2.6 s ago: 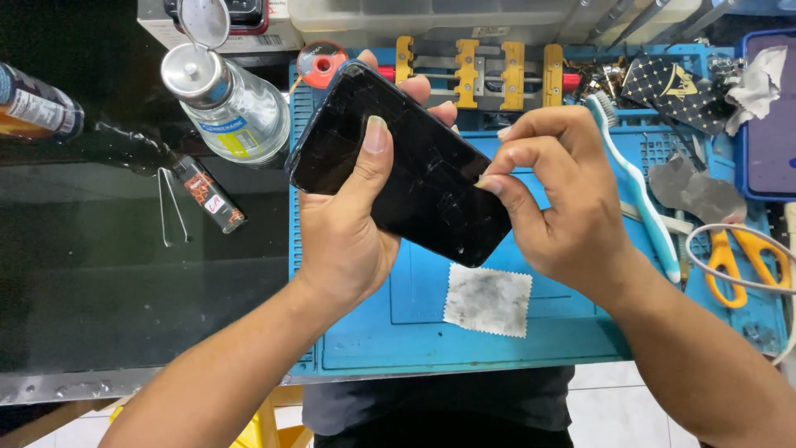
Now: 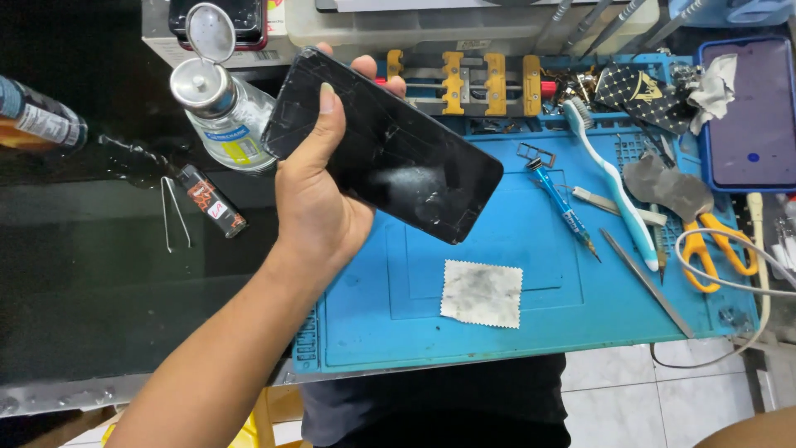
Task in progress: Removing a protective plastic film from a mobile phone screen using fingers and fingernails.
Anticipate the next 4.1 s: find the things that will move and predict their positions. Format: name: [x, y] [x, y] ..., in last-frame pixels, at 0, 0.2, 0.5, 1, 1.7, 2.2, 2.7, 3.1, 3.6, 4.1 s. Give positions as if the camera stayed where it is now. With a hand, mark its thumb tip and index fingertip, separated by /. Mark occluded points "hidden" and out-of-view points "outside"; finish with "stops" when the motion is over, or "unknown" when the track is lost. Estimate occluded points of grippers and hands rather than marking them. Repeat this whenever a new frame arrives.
black smartphone: [383, 146] [389, 156] [384, 155] [396, 169] [395, 168] [399, 175] [397, 170] [398, 171] [402, 175] [388, 163]
left hand: [327, 94]/[325, 50] [330, 99]/[338, 60] [311, 98]/[336, 60] [341, 108]/[369, 70] [343, 107]/[372, 67] [350, 116]/[378, 76] [340, 111]/[369, 71] [346, 117]/[377, 74] [349, 119]/[389, 89] [322, 129]/[341, 80]

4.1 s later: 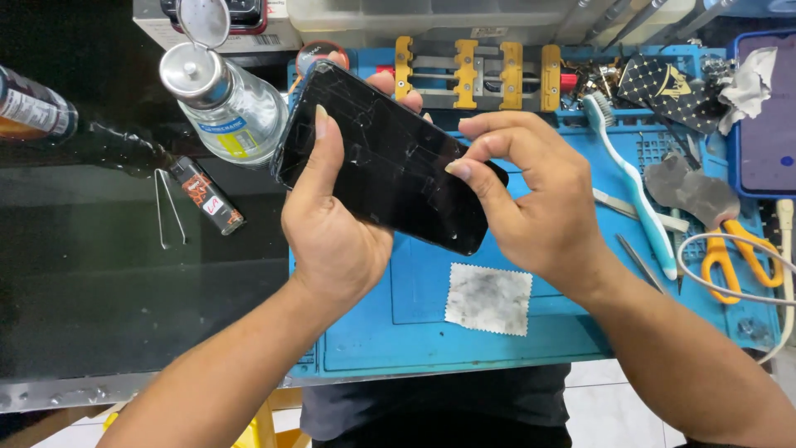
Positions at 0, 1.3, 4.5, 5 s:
black smartphone: [391, 158] [377, 145] [395, 155] [409, 172]
left hand: [318, 120]/[340, 65] [310, 110]/[320, 49] [296, 87]/[338, 60] [321, 98]/[378, 71]
right hand: [461, 161]/[467, 166] [447, 170]/[450, 170] unknown

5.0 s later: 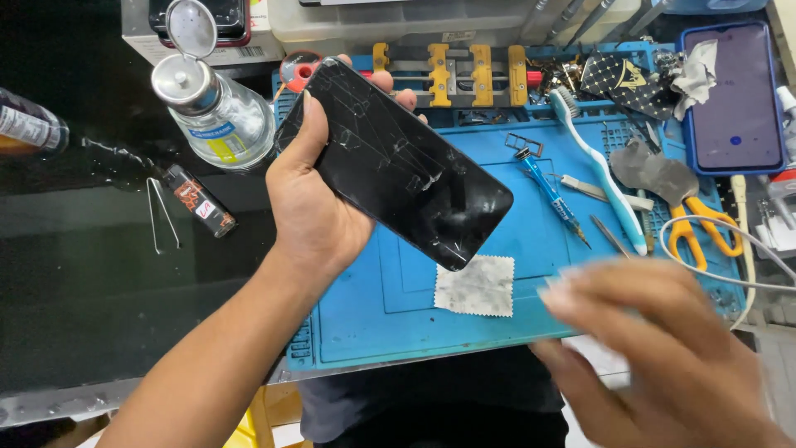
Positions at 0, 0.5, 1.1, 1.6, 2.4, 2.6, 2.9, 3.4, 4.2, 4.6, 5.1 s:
black smartphone: [396, 163] [381, 156] [394, 171] [396, 170] [408, 194] [410, 197] [421, 214] [415, 206] [415, 206] [416, 204] [421, 210]
left hand: [310, 97]/[362, 71] [310, 92]/[348, 57] [338, 99]/[396, 91] [342, 102]/[391, 84] [365, 100]/[434, 119] [369, 102]/[438, 123] [401, 119]/[453, 137] [388, 112]/[449, 126] [392, 115]/[439, 99] [399, 121]/[448, 100] [410, 128]/[455, 115]
right hand: [588, 352]/[585, 313] [446, 170]/[414, 132] [447, 185]/[429, 158] [440, 189]/[431, 162] [445, 216]/[451, 209] [442, 215]/[452, 208] [461, 181]/[465, 179] [450, 243]/[456, 234] [440, 201]/[448, 203] [448, 200]/[451, 202] [454, 189]/[459, 188]

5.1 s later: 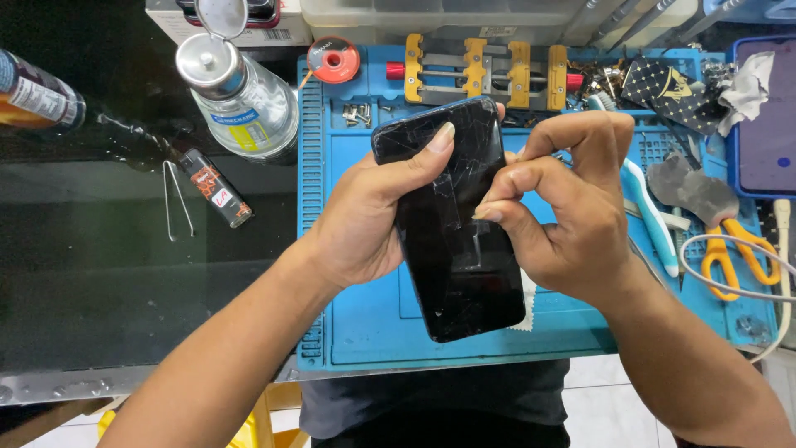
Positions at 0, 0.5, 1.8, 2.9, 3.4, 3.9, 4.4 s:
black smartphone: [449, 219] [443, 212] [448, 213] [442, 200] [443, 202] [449, 207] [447, 210]
left hand: [447, 132]/[493, 120] [438, 122]/[482, 123] [450, 128]/[489, 140] [411, 103]/[453, 97] [412, 107]/[454, 101] [430, 119]/[479, 130] [453, 149]/[465, 126]
right hand: [488, 200]/[490, 198] [496, 237]/[487, 180] [540, 120]/[548, 133] unknown

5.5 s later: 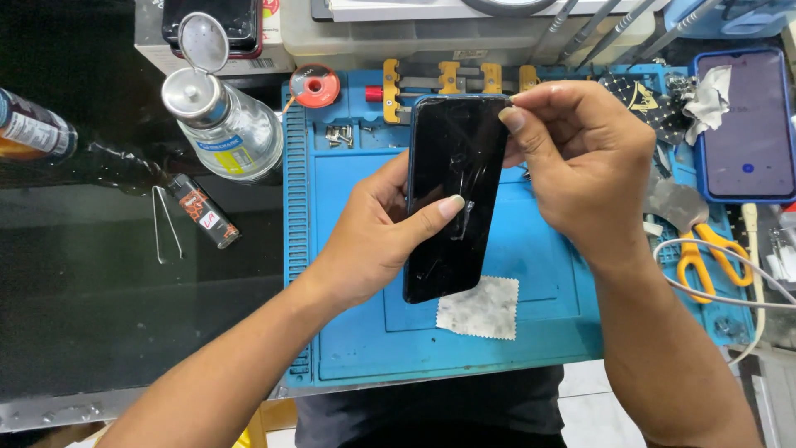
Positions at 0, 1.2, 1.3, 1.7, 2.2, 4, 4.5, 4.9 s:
black smartphone: [453, 197] [427, 174] [427, 174] [408, 146] [392, 144] [408, 156] [383, 138] [389, 140]
left hand: [456, 203]/[460, 177] [422, 170]/[426, 140] [423, 169]/[425, 146] [414, 164]/[411, 128] [384, 144]/[381, 114] [388, 143]/[386, 110] [361, 125]/[356, 91] [367, 127]/[365, 95]
right hand: [505, 115]/[517, 107] [447, 179]/[473, 74] [447, 176]/[475, 74] [439, 160]/[442, 161] [421, 185]/[427, 190] outside/[680, 445] [442, 228]/[428, 119] [448, 238]/[427, 126]

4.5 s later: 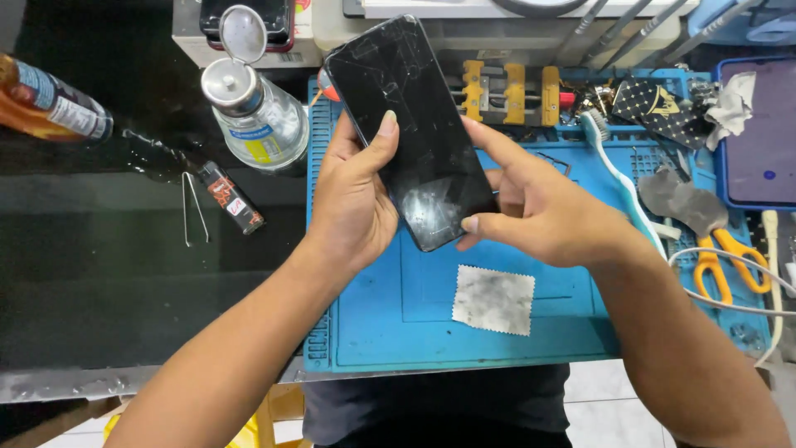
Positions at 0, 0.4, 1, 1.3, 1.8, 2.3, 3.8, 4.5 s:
black smartphone: [412, 134] [418, 136] [418, 137] [418, 137] [418, 139] [418, 139] [413, 138] [434, 157]
left hand: [391, 120]/[387, 88] [397, 123]/[395, 91] [398, 124]/[392, 92] [397, 127]/[391, 93] [398, 126]/[389, 91] [397, 125]/[388, 91] [370, 104]/[394, 77] [391, 110]/[457, 120]
right hand: [466, 224]/[456, 116] [472, 233]/[455, 124] [468, 234]/[457, 127] [461, 240]/[454, 126] [468, 234]/[452, 124] [473, 236]/[462, 122] [464, 231]/[447, 125] [437, 256]/[448, 257]

